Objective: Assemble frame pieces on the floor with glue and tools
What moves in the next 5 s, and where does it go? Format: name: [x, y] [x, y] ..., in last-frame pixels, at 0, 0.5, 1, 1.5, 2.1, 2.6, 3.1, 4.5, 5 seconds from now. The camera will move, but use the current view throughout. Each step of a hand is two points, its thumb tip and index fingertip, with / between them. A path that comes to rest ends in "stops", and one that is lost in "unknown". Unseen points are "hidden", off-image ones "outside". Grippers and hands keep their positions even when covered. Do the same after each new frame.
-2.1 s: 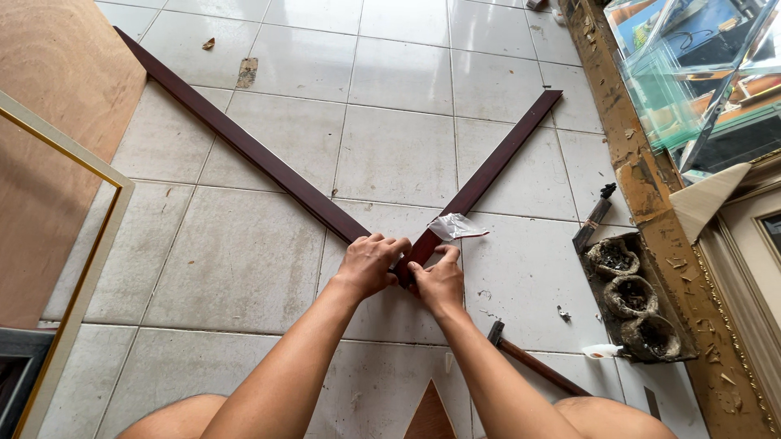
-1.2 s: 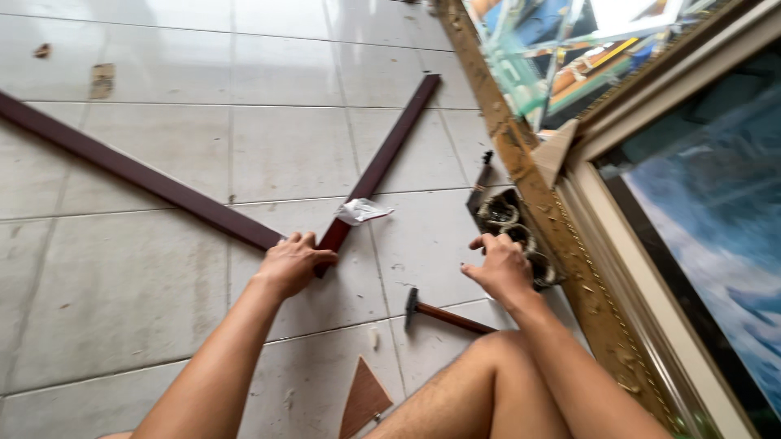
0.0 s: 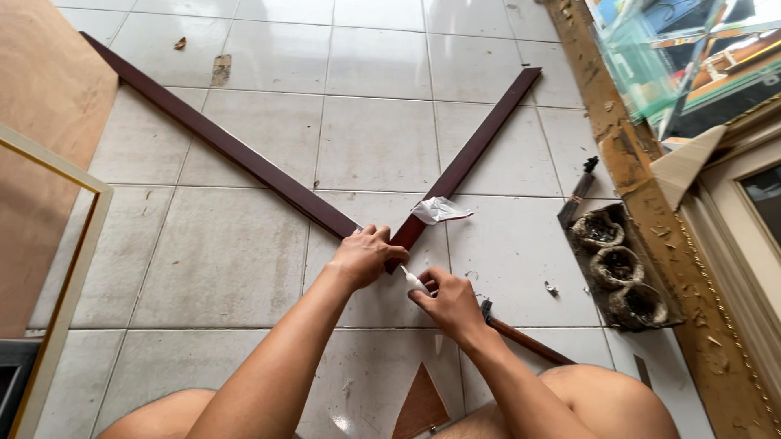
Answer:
small white glue bottle: [416, 283] [408, 291] [407, 289] [407, 289] [405, 287] [436, 256] [457, 253] stops
left hand: [382, 269]/[402, 260] [381, 269]/[401, 261] [381, 267]/[403, 261] [381, 268]/[402, 262] [380, 268]/[402, 260] [380, 268]/[402, 262] [380, 267]/[401, 262] [381, 265]/[402, 261] [391, 284]/[351, 227]
right hand: [412, 294]/[418, 286] [408, 298]/[413, 296] [405, 296]/[411, 295] [403, 295]/[409, 296] [403, 296]/[410, 296] [437, 269]/[442, 258] [460, 264]/[483, 240] [416, 258]/[415, 259] [408, 239]/[405, 218]

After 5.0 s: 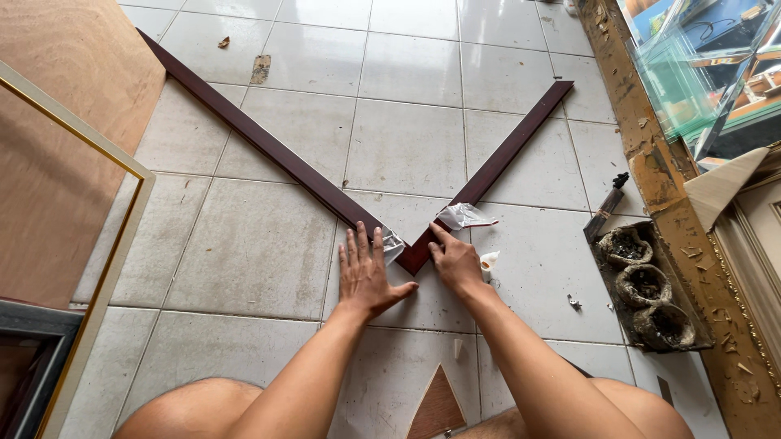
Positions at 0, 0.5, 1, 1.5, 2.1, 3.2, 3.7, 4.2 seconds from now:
left hand: [414, 286]/[378, 228] [413, 281]/[377, 227] [405, 276]/[404, 238] [405, 277]/[404, 243] [406, 274]/[404, 242] [404, 271]/[404, 238] stops
right hand: [432, 243]/[430, 223] [433, 247]/[430, 223] [423, 272]/[413, 230] [419, 276]/[410, 244] [419, 280]/[408, 246] [418, 273]/[405, 237] stops

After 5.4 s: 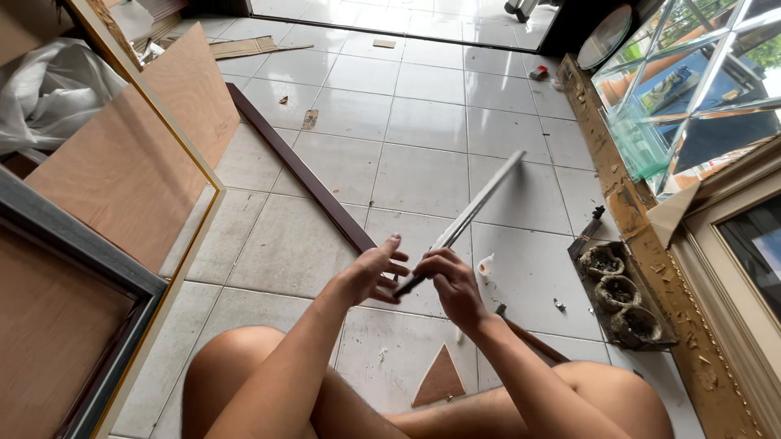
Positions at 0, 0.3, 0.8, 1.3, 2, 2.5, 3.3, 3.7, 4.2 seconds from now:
short maroon frame molding: [467, 216] [428, 224] [433, 232] [454, 209] [450, 200] [449, 222] [435, 225] [432, 223] [428, 217]
small flat metal blade: hidden hidden hidden hidden hidden [649, 375] [504, 277] [435, 301] [418, 318]
left hand: [397, 233]/[407, 258] [431, 262]/[436, 276] [444, 275]/[432, 279] [465, 279]/[454, 270] [448, 267]/[441, 263] [447, 298]/[439, 287] [426, 259]/[430, 281] [428, 254]/[433, 278] [424, 249]/[429, 270]
right hand: [438, 275]/[413, 270] [448, 293]/[436, 270] [514, 323]/[516, 320] [607, 378]/[619, 370] [568, 355]/[567, 351] [629, 392]/[639, 396] [515, 290]/[516, 278] [442, 305]/[436, 301] [426, 317]/[418, 317]

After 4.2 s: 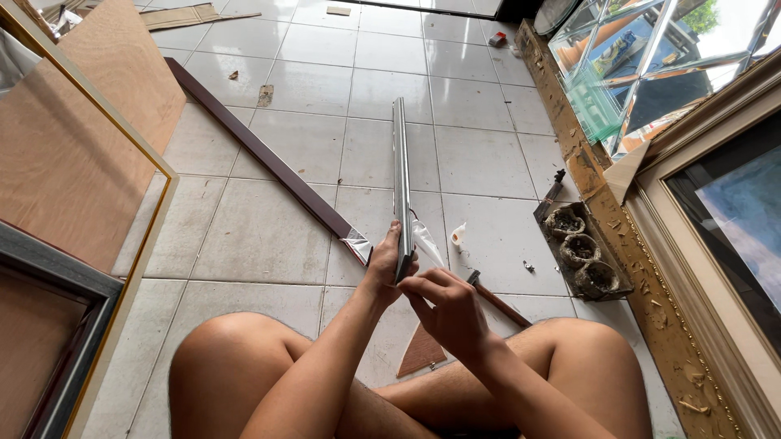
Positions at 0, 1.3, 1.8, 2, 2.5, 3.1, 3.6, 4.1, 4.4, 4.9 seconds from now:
small flat metal blade: [402, 284] [420, 269] [424, 279] [422, 289] [422, 293] [428, 284] [426, 285] [429, 283] [422, 290] [442, 259]
left hand: [399, 219]/[406, 239] [421, 229]/[413, 238] [425, 236]/[420, 245] [427, 239]/[421, 249] [427, 239]/[419, 249] [426, 242]/[420, 252] [426, 239]/[421, 249] [428, 242]/[422, 251] [425, 243]/[420, 252] [411, 276]/[390, 255]
right hand: [408, 283]/[401, 284] [426, 272]/[425, 263] [426, 281]/[424, 273] [425, 290]/[422, 281] [425, 291]/[422, 283] [426, 286]/[425, 278] [427, 287]/[424, 279] [425, 286]/[424, 278] [420, 294]/[418, 286] [446, 269]/[448, 258]

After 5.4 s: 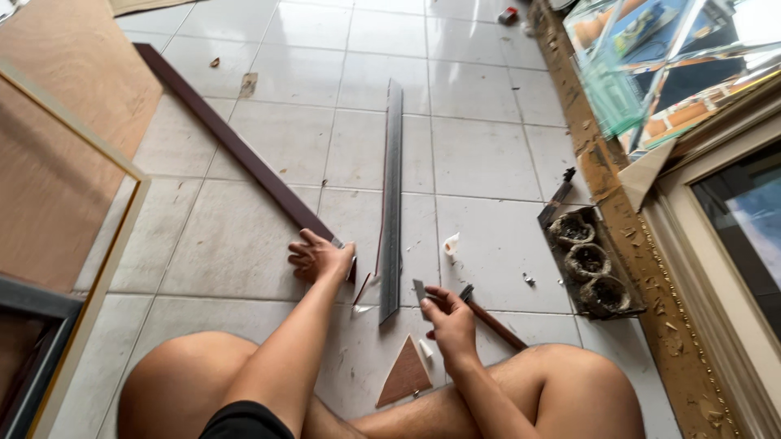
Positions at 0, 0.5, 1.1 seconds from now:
long maroon frame molding: [243, 156] [255, 183] [228, 195]
small flat metal blade: [420, 291] [372, 288] [346, 312]
left hand: [354, 244]/[310, 239] [341, 247]/[334, 248] [311, 246]/[310, 257]
right hand: [424, 301]/[426, 290] [388, 292]/[379, 284] [349, 321]/[332, 328]

